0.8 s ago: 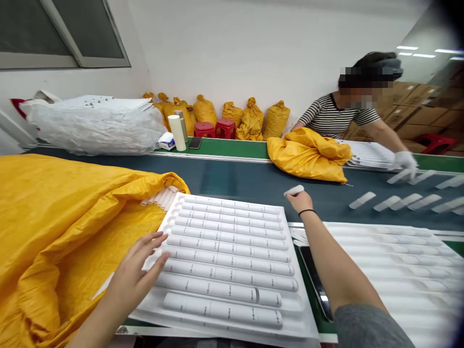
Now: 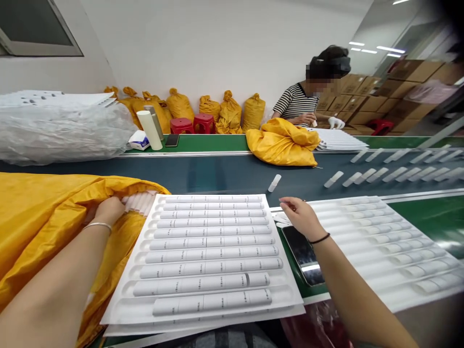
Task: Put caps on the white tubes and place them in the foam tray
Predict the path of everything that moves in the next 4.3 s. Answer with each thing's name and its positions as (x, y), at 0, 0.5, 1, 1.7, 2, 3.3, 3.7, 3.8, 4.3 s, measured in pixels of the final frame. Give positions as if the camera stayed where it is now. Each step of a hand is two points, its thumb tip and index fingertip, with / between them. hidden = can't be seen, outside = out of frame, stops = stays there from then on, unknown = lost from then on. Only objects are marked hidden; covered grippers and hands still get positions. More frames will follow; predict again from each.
white tube: hidden (138, 220) (194, 267) hidden hidden (270, 183) (292, 187) stops
white tube: hidden hidden hidden hidden hidden (79, 273) (159, 256) (167, 257) (198, 259)
white printed cap: (254, 199) (256, 197) (237, 240) (236, 243) (235, 249) hidden hidden hidden hidden
white printed cap: hidden hidden hidden hidden hidden (255, 205) (259, 201) (257, 204) (235, 240)
left hand: (132, 197)/(129, 194) (146, 222)/(149, 211) (197, 259)/(208, 238) (203, 265)/(215, 242) (203, 267)/(217, 249) (112, 258)/(120, 254) (176, 251)/(167, 239) (177, 249)/(166, 232) (203, 259)/(199, 245)
right hand: (281, 203)/(277, 201) (260, 199)/(258, 196) (244, 249)/(240, 236) (244, 243)/(239, 234) (242, 242)/(239, 244) (268, 190)/(271, 194) (263, 207)/(261, 201) (259, 213)/(257, 205) (246, 249)/(235, 238)

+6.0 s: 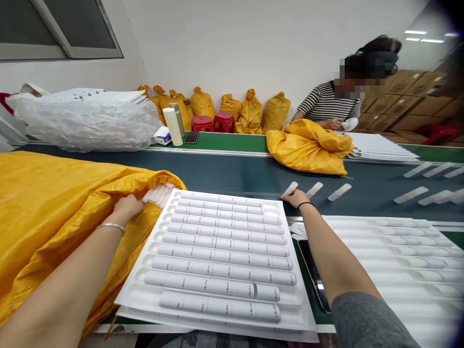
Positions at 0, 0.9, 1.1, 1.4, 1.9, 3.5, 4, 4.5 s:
white tube: (290, 189) (326, 199) stops
white tube: hidden (184, 263) (196, 286) (193, 301) (185, 305) (293, 190) (301, 198) (301, 198)
white printed cap: (271, 220) (246, 237) (246, 244) (249, 245) (249, 248) hidden hidden hidden
white printed cap: hidden hidden hidden hidden hidden (273, 229) (275, 228) (267, 238)
left hand: (146, 199)/(141, 202) (190, 248)/(196, 236) (202, 261)/(210, 243) (210, 265)/(207, 251) (208, 271)/(198, 254) (152, 197)/(147, 197) (157, 193)/(153, 194) unknown
right hand: (284, 195)/(289, 196) (254, 251)/(253, 234) (251, 260)/(251, 243) (257, 262)/(257, 246) (253, 263)/(252, 245) (287, 196)/(291, 195) (280, 228)/(276, 225) (271, 251)/(273, 243)

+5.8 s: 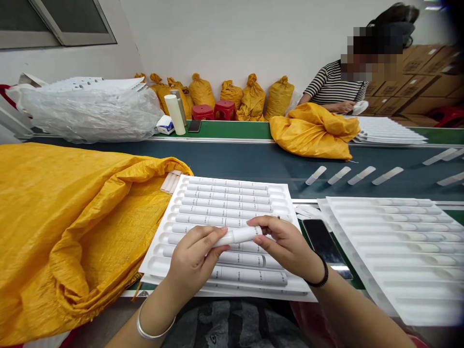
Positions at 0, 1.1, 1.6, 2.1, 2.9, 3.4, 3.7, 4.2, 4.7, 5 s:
white tube: (231, 237) (316, 171) stops
white tube: hidden (166, 182) (193, 210) (215, 228) (213, 224) (295, 167) (297, 175) stops
white tube: hidden hidden hidden hidden hidden hidden (171, 181) (187, 187) (217, 229) (219, 232)
white printed cap: hidden (281, 220) (286, 212) (246, 228) (246, 232) hidden hidden hidden hidden hidden
white printed cap: hidden hidden hidden hidden hidden (283, 229) (283, 229) (289, 224) (248, 225) (244, 226)
left hand: (221, 245)/(231, 228) (171, 176)/(167, 178) (191, 217)/(195, 209) (211, 242)/(223, 223) (219, 242)/(232, 223) (172, 187)/(171, 178) (173, 185)/(169, 182) (188, 188)/(192, 181) (213, 240)/(225, 218) (215, 243)/(220, 219)
right hand: (255, 236)/(249, 224) (295, 186)/(298, 191) (290, 217)/(290, 213) (256, 235)/(244, 224) (252, 238)/(244, 223) (285, 175)/(289, 171) (292, 185)/(299, 183) (294, 228)/(291, 222) (252, 230)/(243, 216) (255, 232)/(240, 218)

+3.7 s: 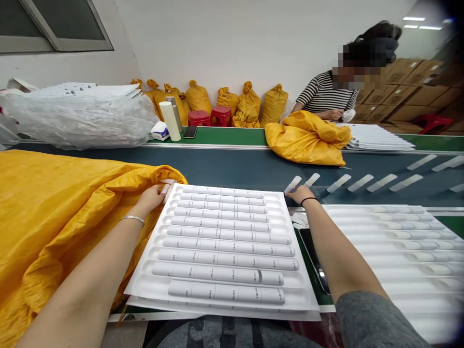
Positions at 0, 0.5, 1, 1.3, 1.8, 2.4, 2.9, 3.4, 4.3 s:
white tube: (292, 185) (339, 186) stops
white tube: (165, 190) (177, 199) (199, 260) (198, 266) (197, 257) (207, 262) (213, 263) (291, 183) (311, 184)
white tube: hidden hidden (151, 199) (151, 199) (151, 199) (151, 199) (151, 199) (169, 207) (222, 228)
white printed cap: (280, 239) (286, 235) (243, 239) (239, 241) (245, 236) (239, 245) (237, 255) hidden hidden
white printed cap: hidden hidden hidden hidden hidden hidden hidden (283, 251) (257, 241)
left hand: (167, 194)/(163, 191) (180, 200)/(185, 192) (205, 259)/(218, 235) (206, 263)/(212, 238) (204, 258)/(211, 240) (201, 260)/(214, 248) (214, 266)/(224, 244) unknown
right hand: (288, 194)/(295, 192) (291, 240)/(287, 234) (247, 248)/(236, 233) (249, 251)/(233, 236) (249, 244)/(241, 229) (242, 238)/(239, 246) (237, 255)/(229, 242) (285, 191)/(289, 191) (266, 248)/(259, 239)

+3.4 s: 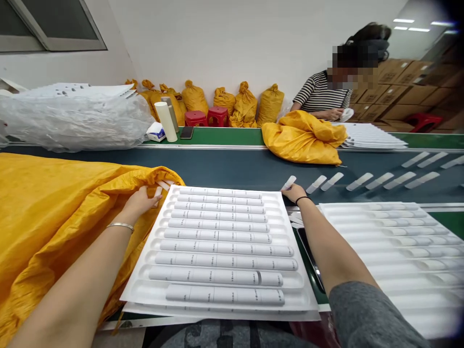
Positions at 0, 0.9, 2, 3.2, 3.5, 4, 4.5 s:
white tube: (289, 183) (308, 185) stops
white tube: (165, 210) (220, 232) (215, 255) (287, 182) (293, 185) stops
white tube: hidden hidden hidden hidden (167, 182) (152, 201) (221, 247)
white printed cap: (281, 250) (255, 242) (247, 245) hidden hidden hidden hidden
white printed cap: hidden hidden hidden (285, 265) (285, 265) (290, 251) (248, 243)
right hand: (282, 190)/(287, 190) (265, 250)/(258, 240) (256, 255)/(250, 238) (283, 194)/(289, 192) (292, 274)/(279, 260) (293, 258)/(289, 247) (252, 255)/(245, 239)

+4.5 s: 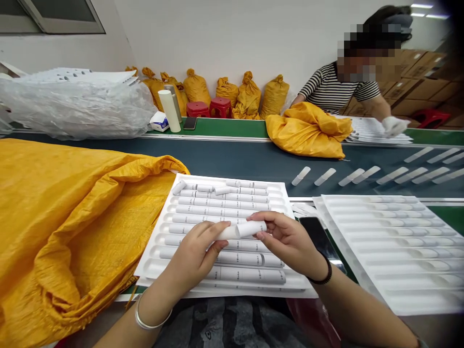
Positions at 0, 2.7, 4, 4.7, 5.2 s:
white tube: (225, 233) (307, 167) stops
white tube: hidden hidden (216, 220) (220, 224) (258, 185)
white printed cap: hidden (260, 184) (244, 214) (235, 222) hidden
right hand: (259, 235)/(252, 221) (266, 184)/(262, 181) (252, 216)/(248, 206) (241, 226)/(233, 213) (259, 186)/(257, 180)

